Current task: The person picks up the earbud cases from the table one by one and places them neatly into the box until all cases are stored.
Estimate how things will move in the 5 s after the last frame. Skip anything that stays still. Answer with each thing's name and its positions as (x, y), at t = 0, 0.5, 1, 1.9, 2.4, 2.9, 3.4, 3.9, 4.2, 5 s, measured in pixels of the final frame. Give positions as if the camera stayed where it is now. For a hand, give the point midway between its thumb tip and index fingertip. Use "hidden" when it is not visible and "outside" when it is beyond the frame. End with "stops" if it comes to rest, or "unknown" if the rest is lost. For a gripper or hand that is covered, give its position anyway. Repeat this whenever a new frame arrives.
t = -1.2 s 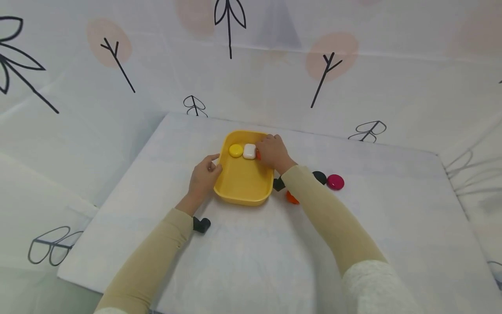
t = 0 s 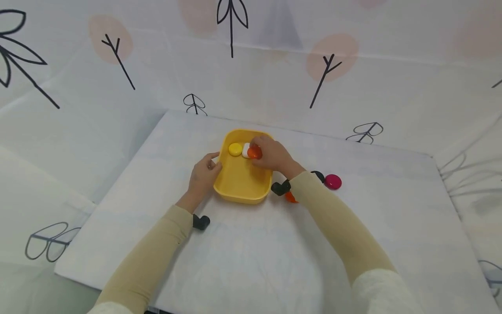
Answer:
round orange earbud case: (255, 152) (257, 150) (261, 152) (282, 161) (302, 166) (323, 173) (333, 183) (328, 199) (330, 199) hidden
right hand: (259, 155) (261, 152) (265, 154) (287, 163) (308, 168) (329, 176) (338, 186) (336, 191) (334, 199) (319, 181)

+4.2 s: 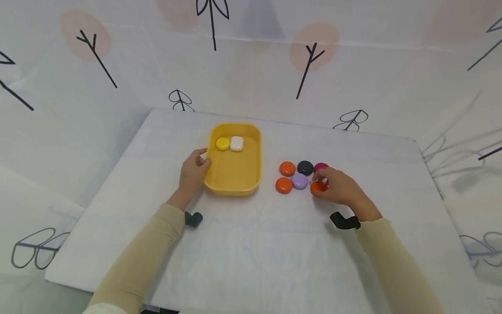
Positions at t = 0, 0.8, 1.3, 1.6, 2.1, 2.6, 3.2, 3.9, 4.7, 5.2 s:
right hand: (322, 188) (307, 171) (298, 169) (287, 167) (264, 157) (252, 146) (244, 141) (239, 140) (242, 144) (244, 144)

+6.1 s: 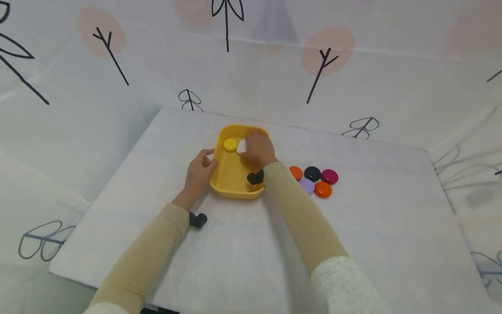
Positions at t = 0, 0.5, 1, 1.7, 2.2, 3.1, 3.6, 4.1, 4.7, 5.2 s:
square white earbud case: (242, 147) (242, 147) (241, 136) (251, 135) (256, 144) (285, 182) (289, 202) (290, 206) stops
right hand: (250, 149) (248, 148) (247, 138) (258, 138) (263, 147) (292, 185) (296, 204) (297, 210) (296, 212) (289, 189)

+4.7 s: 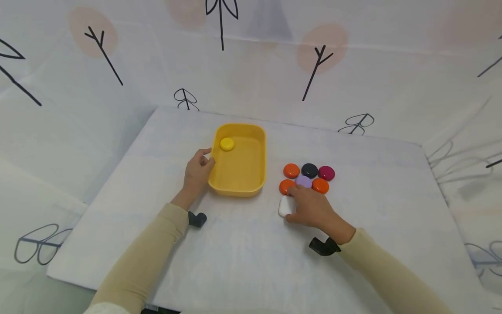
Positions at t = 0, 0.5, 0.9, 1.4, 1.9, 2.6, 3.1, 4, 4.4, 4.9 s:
round yellow earbud case: (227, 144) (227, 144) (227, 144) (227, 144) (227, 144) (226, 144) (225, 142) (224, 141) (227, 139) (236, 138)
right hand: (293, 209) (286, 187) (271, 167) (250, 146) (235, 135) (234, 135) (228, 141) (227, 142) (230, 139) (239, 139)

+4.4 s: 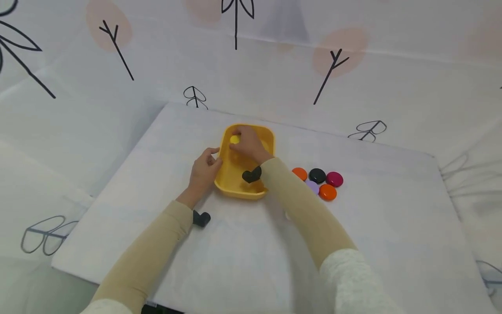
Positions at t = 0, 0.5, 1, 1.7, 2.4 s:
round yellow earbud case: (235, 140) (246, 139) (262, 146) (292, 170) (314, 204)
right hand: (238, 139) (248, 140) (263, 148) (292, 172) (316, 206)

